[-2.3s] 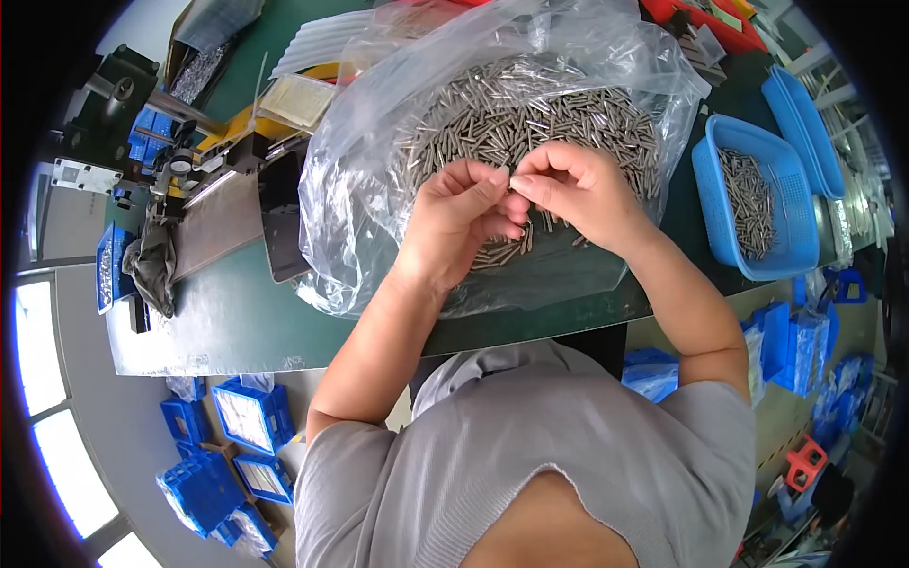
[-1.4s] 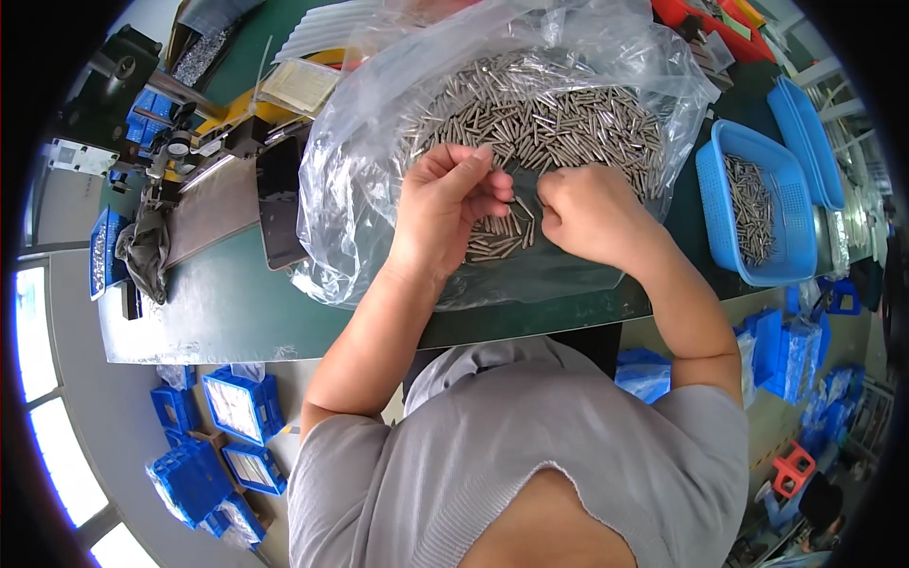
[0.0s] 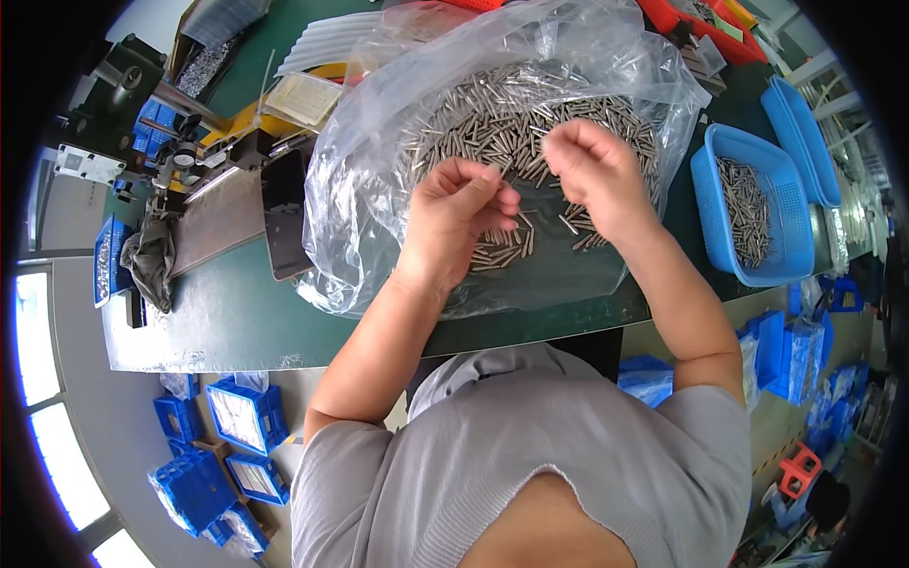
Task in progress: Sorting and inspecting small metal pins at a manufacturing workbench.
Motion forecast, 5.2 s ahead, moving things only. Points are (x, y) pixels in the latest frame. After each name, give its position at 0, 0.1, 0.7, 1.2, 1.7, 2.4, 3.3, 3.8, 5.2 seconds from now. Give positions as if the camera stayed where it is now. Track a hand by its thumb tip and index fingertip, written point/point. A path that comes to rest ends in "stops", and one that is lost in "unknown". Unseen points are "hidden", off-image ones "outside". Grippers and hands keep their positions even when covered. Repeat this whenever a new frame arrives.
small metal pin: hidden hidden hidden (520, 178) (519, 181) (579, 147) hidden hidden hidden
small metal pin: hidden hidden hidden hidden hidden hidden (537, 194) (518, 180) hidden
left hand: (494, 169)/(495, 178) (474, 165)/(481, 167) (475, 160)/(477, 169) (498, 182)/(507, 184) (497, 179)/(506, 182) (468, 162)/(475, 164) (479, 165)/(483, 170) (495, 180)/(507, 182) (497, 179)/(503, 188)
right hand: (550, 147)/(549, 154) (582, 123)/(573, 136) (534, 211)/(541, 205) (538, 171)/(531, 172) (536, 174)/(530, 172) (582, 132)/(571, 133) (534, 177)/(533, 178) (534, 173)/(526, 168) (528, 196)/(528, 197)

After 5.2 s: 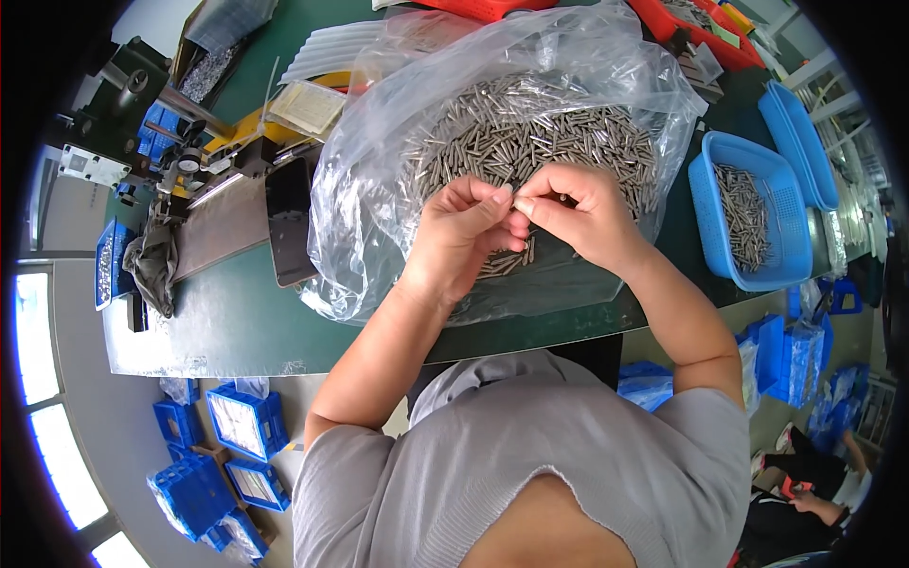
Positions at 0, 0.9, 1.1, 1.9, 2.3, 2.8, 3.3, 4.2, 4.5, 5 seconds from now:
small metal pin: hidden (536, 215) (519, 206) (524, 200) (516, 203) hidden hidden hidden hidden hidden
small metal pin: hidden hidden hidden hidden hidden (534, 207) (527, 204) (522, 197) (520, 203) (574, 180)
left hand: (499, 189)/(506, 197) (472, 173)/(479, 178) (474, 169)/(478, 177) (502, 186)/(505, 196) (503, 188)/(506, 199) (475, 170)/(479, 180) (484, 175)/(485, 185) (502, 185)/(503, 196) (512, 189)/(512, 200) (473, 170)/(476, 178)
right hand: (530, 206)/(530, 206) (581, 219)/(582, 204) (545, 225)/(546, 218) (546, 199)/(550, 196) (531, 207)/(536, 203) (579, 133)/(558, 141) (543, 201)/(547, 189) (537, 195)/(538, 187) (528, 204)/(531, 196) (555, 150)/(548, 152)

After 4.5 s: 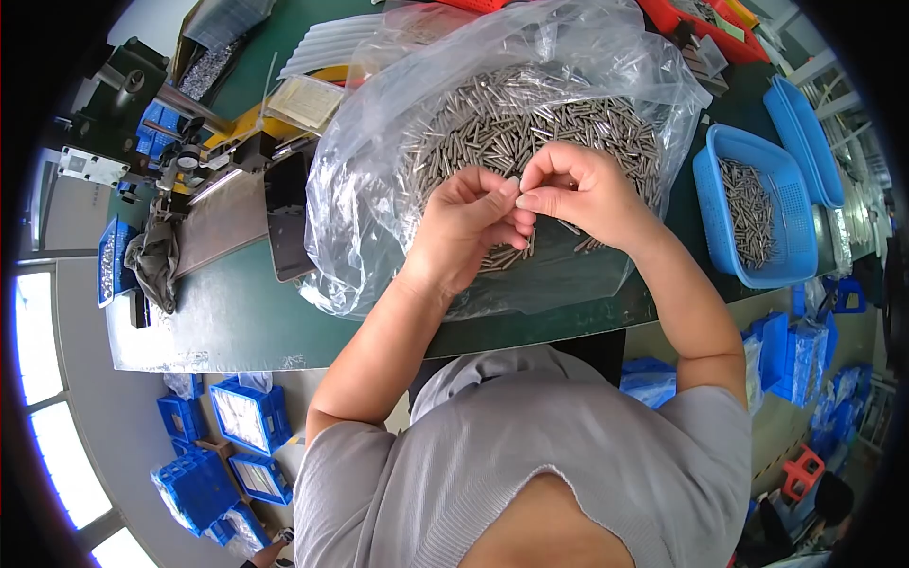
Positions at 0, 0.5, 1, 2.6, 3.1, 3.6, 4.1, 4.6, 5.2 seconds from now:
small metal pin: (517, 196) (572, 172) hidden hidden hidden hidden hidden hidden hidden
small metal pin: hidden hidden hidden (514, 217) (514, 189) (513, 188) hidden hidden hidden
small metal pin: hidden hidden hidden hidden hidden hidden (514, 228) (514, 211) (513, 189)
left hand: (509, 181)/(510, 192) (470, 162)/(472, 171) (470, 164)/(475, 169) (471, 160)/(475, 170) (496, 177)/(497, 186) (504, 179)/(503, 188) (470, 161)/(473, 171) (480, 167)/(487, 174) (496, 180)/(505, 186)
right hand: (526, 197)/(529, 189) (553, 142)/(546, 144) (527, 196)/(533, 186) (534, 217)/(529, 203) (535, 184)/(536, 182) (523, 187)/(526, 191) (525, 214)/(523, 210) (543, 180)/(545, 181) (528, 181)/(520, 183)

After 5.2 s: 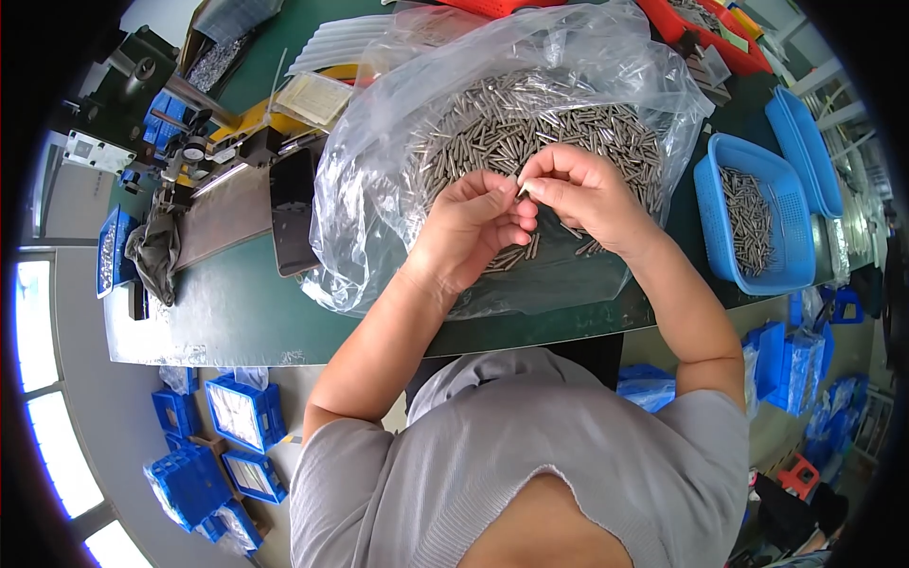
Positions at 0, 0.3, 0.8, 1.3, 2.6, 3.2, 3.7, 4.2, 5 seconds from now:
small metal pin: (521, 192) (538, 179) hidden hidden hidden hidden hidden hidden hidden
small metal pin: hidden hidden (581, 230) (558, 219) (532, 193) hidden hidden hidden hidden
small metal pin: hidden hidden hidden hidden hidden (523, 253) (526, 222) (530, 187) hidden
left hand: (505, 182)/(513, 189) (502, 183)/(506, 189) (505, 173)/(509, 179) (497, 168)/(500, 177) (521, 186)/(519, 196) (488, 162)/(489, 173) (486, 164)/(491, 171) (510, 179)/(517, 189) (487, 168)/(496, 175)
right hand: (536, 184)/(529, 186) (562, 170)/(560, 169) (766, 211)/(767, 201) (580, 227)/(579, 218) (542, 193)/(542, 193) (541, 258)/(536, 245) (539, 212)/(543, 204) (548, 182)/(542, 179) (559, 201)/(558, 199)

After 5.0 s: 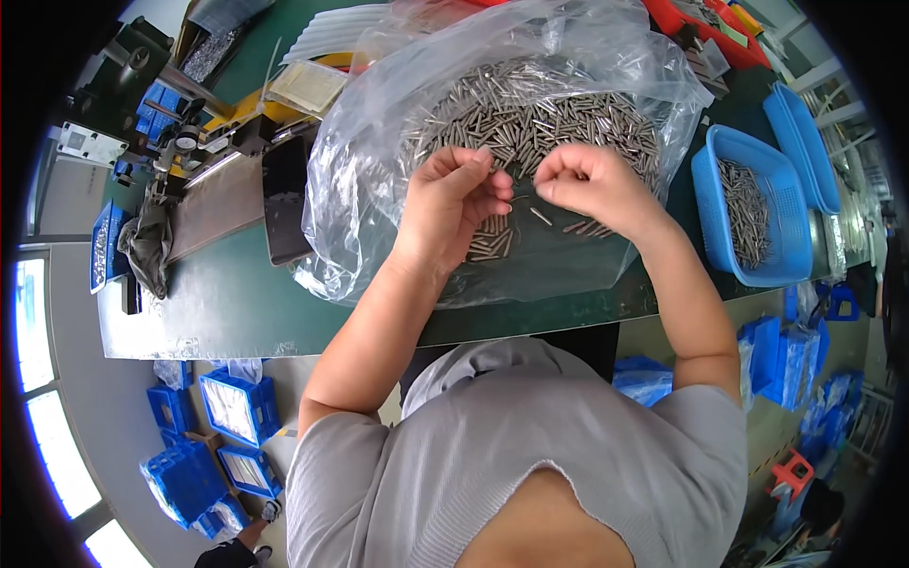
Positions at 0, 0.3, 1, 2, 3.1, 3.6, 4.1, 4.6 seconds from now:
small metal pin: (541, 216) (537, 206) (524, 177) hidden hidden hidden hidden hidden
left hand: (481, 153)/(489, 160) (486, 151)/(488, 160) (511, 170)/(514, 181) (473, 140)/(480, 152) (490, 155)/(496, 164) (486, 152)/(492, 158) (487, 162)/(492, 169) (481, 160)/(487, 167)
right hand: (554, 187)/(553, 186) (543, 217)/(548, 210) (540, 177)/(538, 173) (519, 207)/(520, 196) (594, 127)/(577, 124) (540, 209)/(545, 208) (544, 202)/(550, 198) (529, 209)/(533, 200)

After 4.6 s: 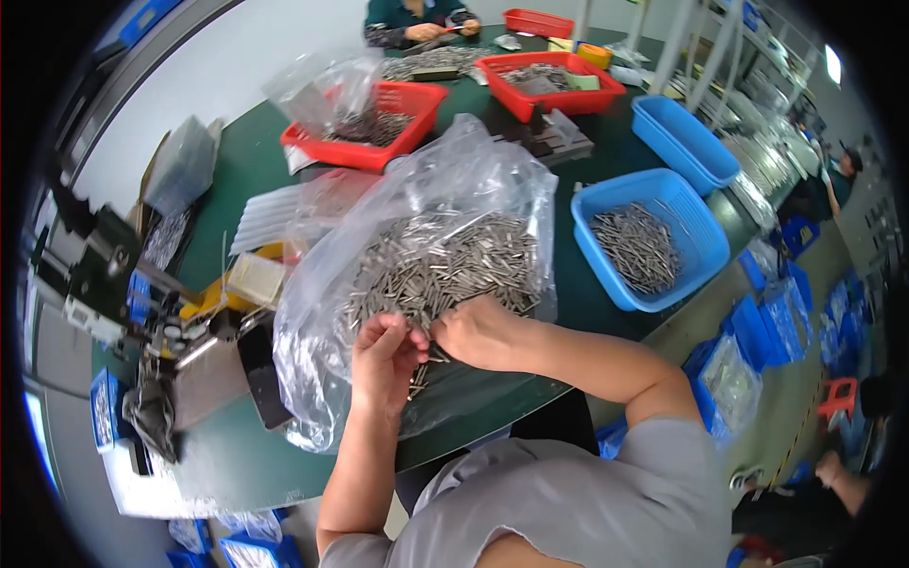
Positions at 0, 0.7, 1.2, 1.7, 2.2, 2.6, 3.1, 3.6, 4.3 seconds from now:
left hand: (395, 321)/(401, 325) (392, 328)/(401, 330) (393, 327)/(396, 330) (373, 323)/(381, 323) (367, 321)/(374, 324) (365, 320)/(373, 324) (358, 326)/(364, 327) (394, 319)/(406, 325) (412, 324)/(420, 329)
right hand: (449, 342)/(449, 333) (416, 319)/(413, 323) (422, 315)/(424, 316) (425, 350)/(431, 339) (426, 362)/(436, 346) (435, 354)/(441, 349) (426, 352)/(430, 343) (434, 333)/(444, 347) (432, 327)/(441, 324)

